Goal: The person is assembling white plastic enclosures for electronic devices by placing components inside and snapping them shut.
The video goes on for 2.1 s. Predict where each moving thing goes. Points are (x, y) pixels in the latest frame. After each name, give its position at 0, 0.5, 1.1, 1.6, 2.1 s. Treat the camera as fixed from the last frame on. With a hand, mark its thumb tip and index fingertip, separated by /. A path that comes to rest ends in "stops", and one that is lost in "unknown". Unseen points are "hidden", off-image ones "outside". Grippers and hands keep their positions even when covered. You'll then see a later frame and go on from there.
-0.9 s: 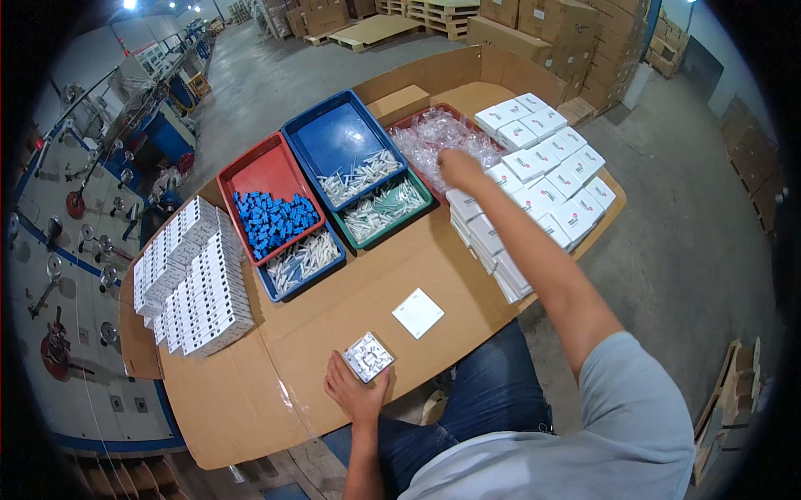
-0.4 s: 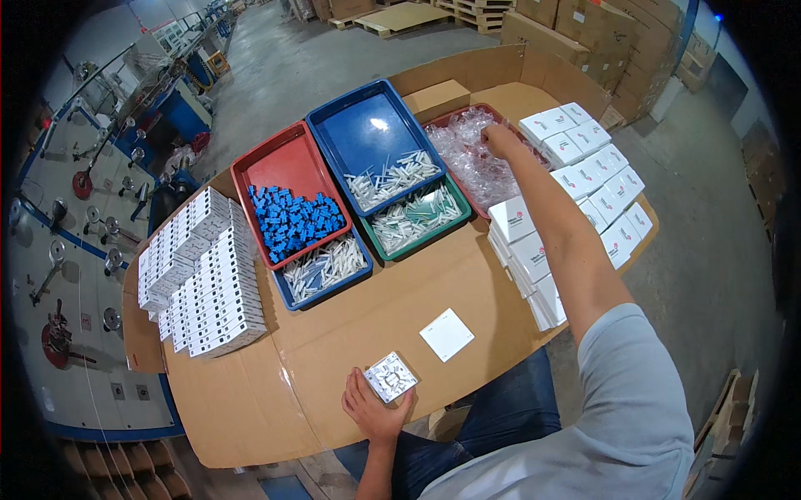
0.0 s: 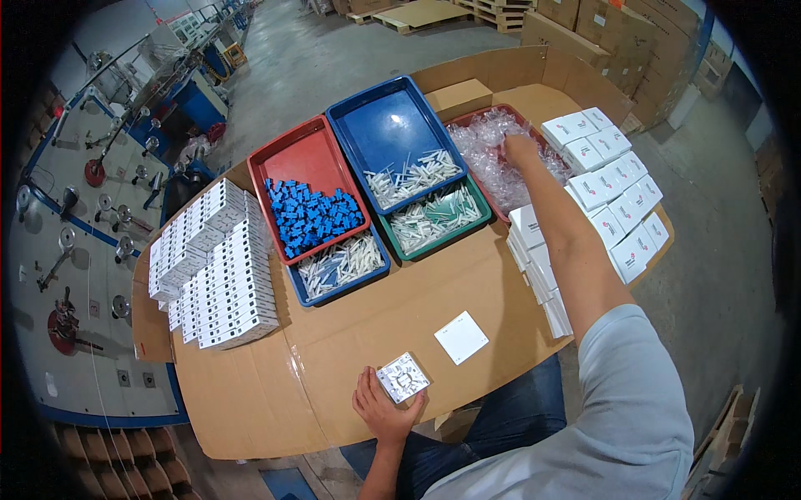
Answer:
small clear plastic bag: (502, 152) (518, 138) (443, 389) (430, 408) (432, 413)
left hand: (420, 392)/(372, 372) (415, 391)/(365, 372) (435, 386)/(441, 385) (416, 408)/(418, 404) (432, 411)/(428, 411)
right hand: (508, 149)/(510, 148) (512, 143)/(516, 139) (450, 396)/(453, 386) (443, 405)/(437, 405) (437, 411)/(435, 405)

